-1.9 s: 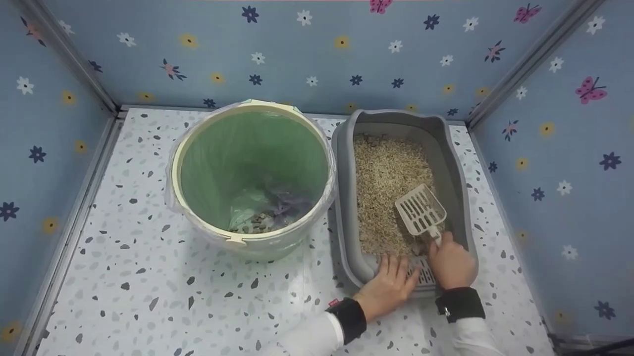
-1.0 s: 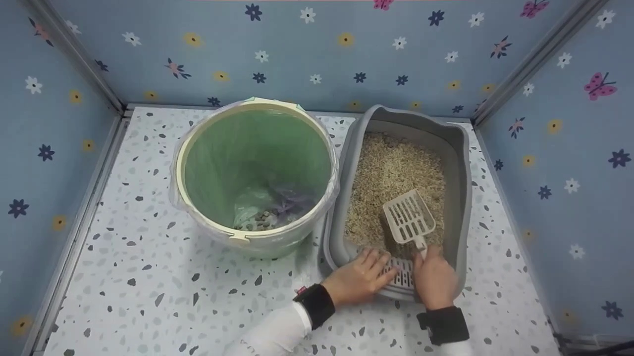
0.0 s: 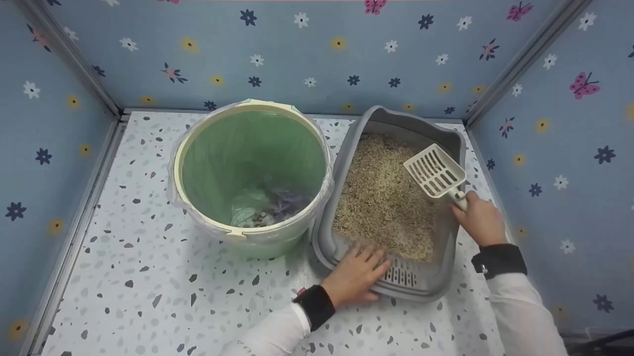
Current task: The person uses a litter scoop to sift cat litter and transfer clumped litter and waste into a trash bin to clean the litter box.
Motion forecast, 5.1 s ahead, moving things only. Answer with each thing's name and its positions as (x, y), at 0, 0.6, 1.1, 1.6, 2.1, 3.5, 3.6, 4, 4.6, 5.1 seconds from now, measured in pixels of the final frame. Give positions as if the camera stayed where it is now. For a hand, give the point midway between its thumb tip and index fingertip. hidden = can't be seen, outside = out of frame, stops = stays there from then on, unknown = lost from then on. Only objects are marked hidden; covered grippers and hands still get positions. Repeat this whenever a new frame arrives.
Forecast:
white slotted litter scoop: (437, 173) (429, 149) (431, 147) (436, 146) (447, 148) (464, 168) (461, 168) (465, 161) stops
gray litter box: (390, 201) (390, 200) (389, 199) (390, 199) (394, 200) (400, 208) stops
left hand: (380, 274) (411, 282) (412, 277) (409, 277) (400, 274) (373, 280) (373, 279) (391, 288) (403, 288) (398, 286)
right hand: (451, 201) (452, 176) (451, 175) (454, 177) (459, 182) (465, 207) (465, 207) (471, 195) (471, 194) (474, 198)

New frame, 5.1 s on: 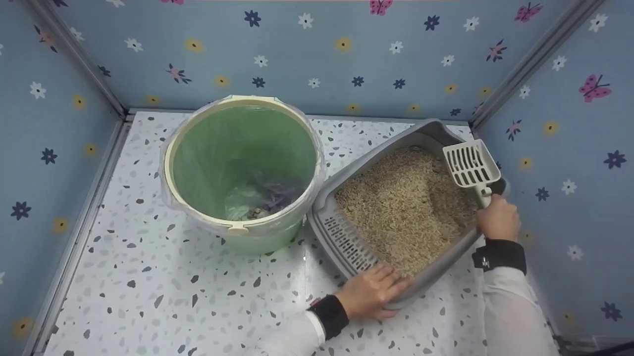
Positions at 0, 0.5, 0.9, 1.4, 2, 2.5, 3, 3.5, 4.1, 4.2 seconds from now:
white slotted litter scoop: (473, 166) (487, 170) (488, 175) (486, 181) (471, 180) (473, 181) (472, 186) (472, 191) stops
left hand: (400, 291) (387, 286) (377, 280) (363, 277) (380, 271) (378, 269) (368, 268) (358, 262) (355, 262) (353, 262)
right hand: (479, 203) (483, 211) (482, 217) (479, 223) (475, 223) (475, 224) (473, 227) (468, 236) stops

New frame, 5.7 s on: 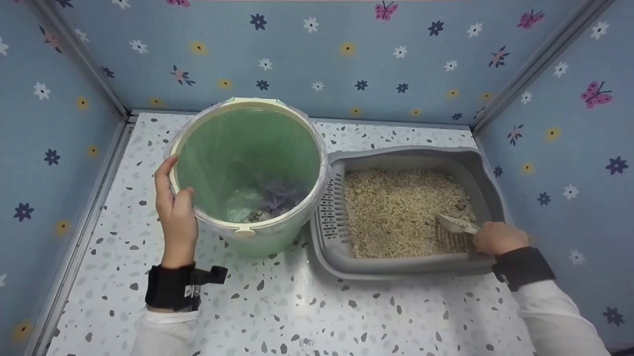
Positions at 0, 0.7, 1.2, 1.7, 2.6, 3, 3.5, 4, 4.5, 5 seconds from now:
white slotted litter scoop: (455, 230) (455, 226) (452, 216) (443, 198) (444, 175) (444, 178) (432, 184) (438, 176) (446, 175) (436, 178)
right hand: (476, 239) (470, 228) (465, 216) (448, 206) (446, 196) (446, 202) (441, 208) (441, 208) (445, 208) (440, 209)

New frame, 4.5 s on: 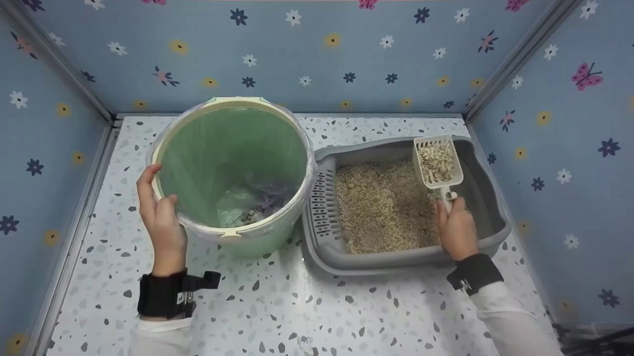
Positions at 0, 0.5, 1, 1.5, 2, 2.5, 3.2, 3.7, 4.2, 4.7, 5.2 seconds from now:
white slotted litter scoop: (438, 165) (428, 169) (407, 174) (410, 174) (413, 177) (414, 176) (409, 169) (393, 131) (328, 124) (268, 142) (257, 158)
bunch of gray litter clumps: hidden hidden (408, 179) (411, 180) (418, 183) (419, 178) (417, 165) (399, 123) (336, 110) (262, 136) (261, 173)
right hand: (438, 199) (433, 201) (427, 202) (425, 204) (421, 204) (422, 204) (424, 201) (425, 164) (376, 146) (314, 147) (306, 147)

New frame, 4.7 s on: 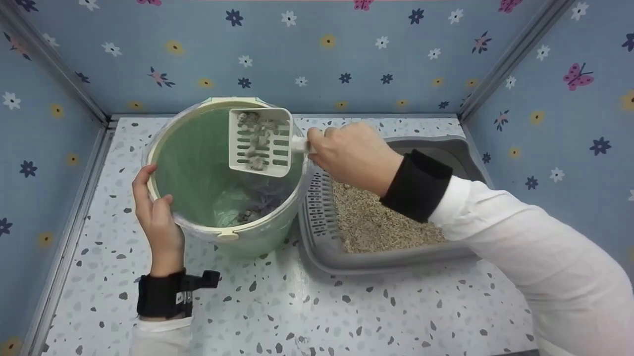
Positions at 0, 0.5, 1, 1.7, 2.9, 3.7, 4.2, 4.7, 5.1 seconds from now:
white slotted litter scoop: (263, 142) (253, 158) (276, 146) (370, 141) (362, 233) (350, 211) (343, 198) (343, 189) (344, 186)
bunch of gray litter clumps: (258, 136) (257, 173) hidden hidden hidden hidden hidden hidden hidden
right hand: (310, 147) (302, 147) (332, 140) (403, 161) (381, 234) unknown

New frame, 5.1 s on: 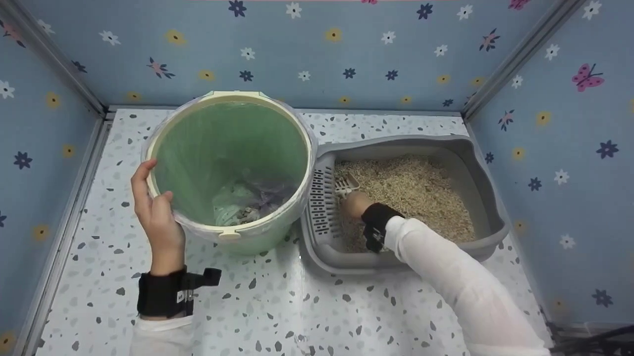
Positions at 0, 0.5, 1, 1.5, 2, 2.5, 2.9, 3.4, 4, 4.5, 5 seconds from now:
white slotted litter scoop: (346, 184) (352, 177) (361, 175) (373, 172) (387, 168) (397, 166) (405, 165) (407, 166) (397, 172) (396, 173) (394, 177)
bunch of gray litter clumps: hidden hidden hidden hidden (382, 159) (390, 155) (401, 164) (403, 172) (396, 179) stops

